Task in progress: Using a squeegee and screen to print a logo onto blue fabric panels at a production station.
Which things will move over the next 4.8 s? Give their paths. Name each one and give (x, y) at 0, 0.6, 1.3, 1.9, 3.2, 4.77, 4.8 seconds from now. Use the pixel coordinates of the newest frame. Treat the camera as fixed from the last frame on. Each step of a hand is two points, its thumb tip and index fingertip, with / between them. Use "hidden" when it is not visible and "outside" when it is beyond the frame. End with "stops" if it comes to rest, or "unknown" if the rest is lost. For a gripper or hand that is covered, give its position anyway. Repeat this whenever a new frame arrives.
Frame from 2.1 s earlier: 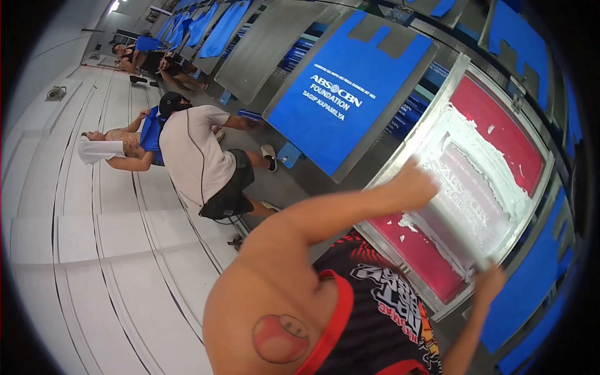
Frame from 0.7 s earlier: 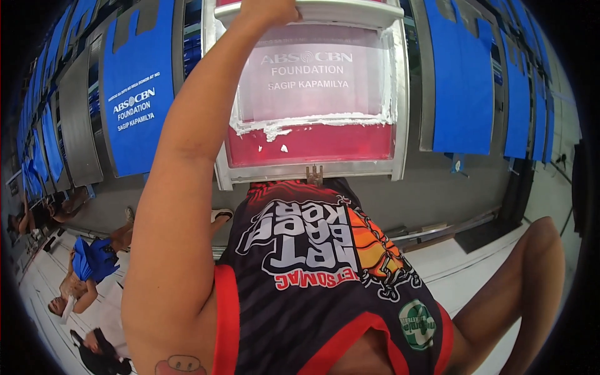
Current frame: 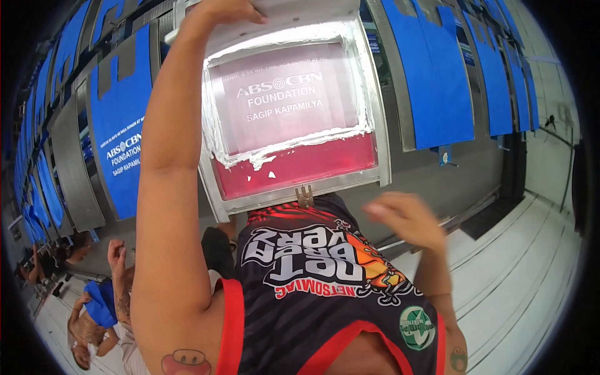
metal-handled squeegee: (267, 15) (275, 21) (272, 41) (271, 36) (295, 143) (302, 100) (303, 107)
aluminum printing screen with red mesh: (286, 98) (286, 99) (281, 88) (283, 83) (282, 90) stops
left hand: (259, 19)/outside (262, 26)/(257, 8) (267, 56)/(268, 37) (258, 44)/(266, 31) (232, 158)/(235, 156) (288, 103)/(286, 85) (293, 118)/(292, 101)
right hand: (378, 207)/(375, 214) (310, 206)/(306, 211) (303, 196)/(301, 198) (304, 199)/(303, 202) (356, 125)/(350, 125) (351, 134)/(356, 100) (356, 118)/(360, 74)

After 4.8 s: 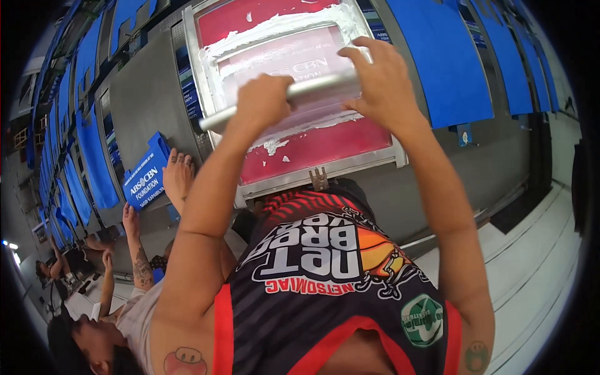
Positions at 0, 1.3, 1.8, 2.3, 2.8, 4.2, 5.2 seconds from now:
metal-handled squeegee: (296, 94) (266, 18) (264, 19) (307, 136) (290, 114) (446, 82) (453, 91)
aluminum printing screen with red mesh: (289, 82) (286, 90) (286, 86) (287, 76) (287, 72) (408, 47) (418, 49)
left hand: (290, 106)/(288, 90) (258, 30)/(257, 13) (256, 32)/(252, 16) (291, 144)/(296, 133) (228, 149)/(217, 131) (405, 95)/(391, 91) (412, 102)/(404, 80)
right hand: (351, 98)/(345, 53) (319, 186)/(320, 191) (319, 189)/(318, 191) (317, 184)/(317, 188) (391, 108)/(387, 118) (492, 99)/(485, 110) (485, 128)/(485, 109)

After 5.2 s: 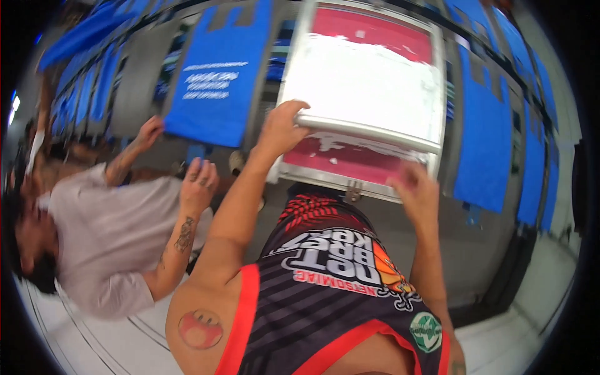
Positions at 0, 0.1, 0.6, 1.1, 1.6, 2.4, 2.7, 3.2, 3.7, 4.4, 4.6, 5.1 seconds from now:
metal-handled squeegee: (366, 134) (357, 140) (369, 103) (367, 133) (370, 102) (387, 52) (379, 29) (375, 26) (359, 109) (367, 101) (360, 130) (371, 60)
left hand: (310, 129)/(308, 107) (303, 134)/(313, 126) (316, 92)/(326, 86) (308, 113)/(313, 111) (309, 90)/(313, 88) (380, 60)/(382, 43) (376, 36)/(379, 22) (369, 35)/(371, 21) (350, 109)/(362, 101) (357, 98)/(368, 94) (350, 128)/(359, 122) (324, 52)/(321, 46)
right hand: (389, 183)/(401, 165) (414, 150)/(421, 129) (415, 123)/(412, 113) (419, 143)/(417, 143) (421, 120)/(419, 117) (420, 60)/(433, 54) (343, 200)/(345, 208) (352, 198)/(346, 201) (345, 190)/(342, 194) (347, 192)/(345, 198) (387, 172)/(406, 138) (416, 75)/(415, 74)

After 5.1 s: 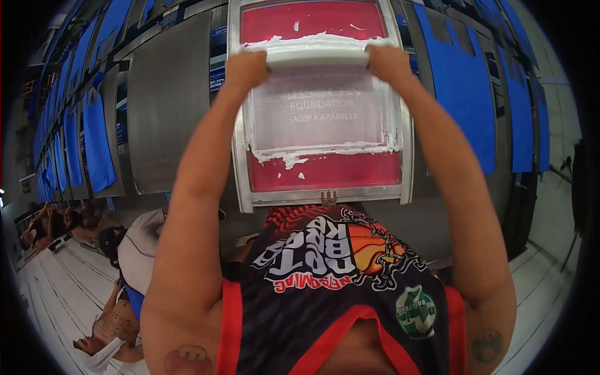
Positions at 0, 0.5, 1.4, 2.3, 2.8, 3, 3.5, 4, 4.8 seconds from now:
metal-handled squeegee: (317, 59) (318, 56) (311, 28) (314, 90) (324, 140) (311, 138) (396, 136) (450, 127) (455, 130)
aluminum printing screen with red mesh: (321, 98) (321, 98) (321, 98) (323, 102) (329, 99) (323, 94) (414, 102) (449, 101) (448, 106)
left hand: (264, 68)/(260, 61) (269, 65)/(263, 55) (310, 36)/(314, 21) (308, 92)/(313, 82) (258, 155)/(248, 135) (239, 160)/(233, 143) (335, 140)/(325, 119) (416, 133)/(406, 123) (422, 136)/(410, 125)
right hand: (372, 59)/(372, 57) (374, 58)/(373, 53) (346, 201)/(363, 208) (326, 204)/(324, 205) (337, 206)/(335, 209) (418, 150)/(421, 154) (472, 162)/(458, 165) (494, 147)/(484, 155) (450, 185)/(446, 190)

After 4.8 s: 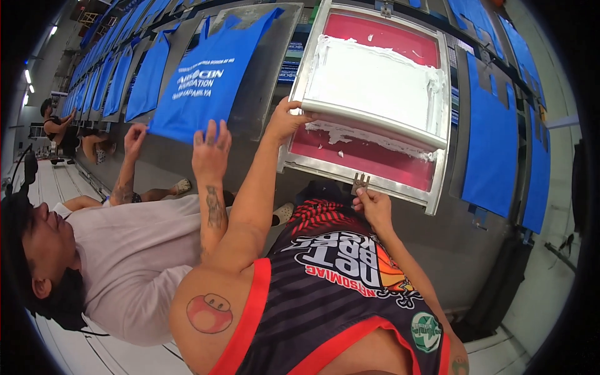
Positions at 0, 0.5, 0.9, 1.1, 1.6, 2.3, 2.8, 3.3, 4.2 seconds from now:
metal-handled squeegee: (373, 124) (372, 121) (374, 97) (370, 134) (381, 75) (378, 93) (381, 42) (387, 38) (369, 124)
left hand: (316, 117)/(310, 108) (311, 110)/(325, 101) (321, 87)/(329, 84) (308, 119)/(319, 114) (331, 65)/(331, 59) (323, 84)/(326, 79) (376, 48)/(382, 34) (380, 46)/(384, 33) (341, 123)/(349, 111)
right hand: (360, 188)/(356, 196) (422, 141)/(425, 114) (422, 120)/(420, 111) (426, 156)/(421, 144) (427, 96)/(426, 91) (427, 113)/(425, 106) (396, 152)/(399, 162) (357, 196)/(351, 201) (352, 192)/(349, 195)

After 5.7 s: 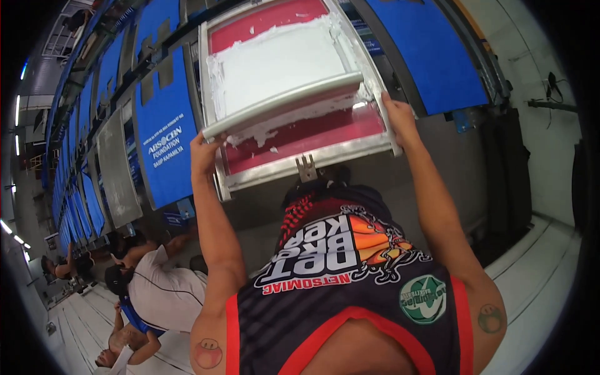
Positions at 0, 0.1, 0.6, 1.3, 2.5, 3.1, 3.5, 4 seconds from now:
metal-handled squeegee: (283, 105) (287, 99) (295, 110) (276, 57) (255, 33) (269, 44) (283, 88) (293, 60)
left hand: (227, 136)/(221, 127) (231, 133)/(225, 124) (241, 140)/(232, 130) (231, 86)/(235, 76) (188, 36)/(205, 23) (217, 61)/(226, 49) (236, 131)/(241, 121) (243, 68)/(249, 57)
right hand: (382, 93)/(380, 107) (381, 90)/(382, 104) (382, 94)/(383, 103) (329, 46)/(318, 40) (318, 44)/(311, 33) (329, 36)/(314, 29) (336, 48)/(320, 49) (356, 64)/(333, 51)

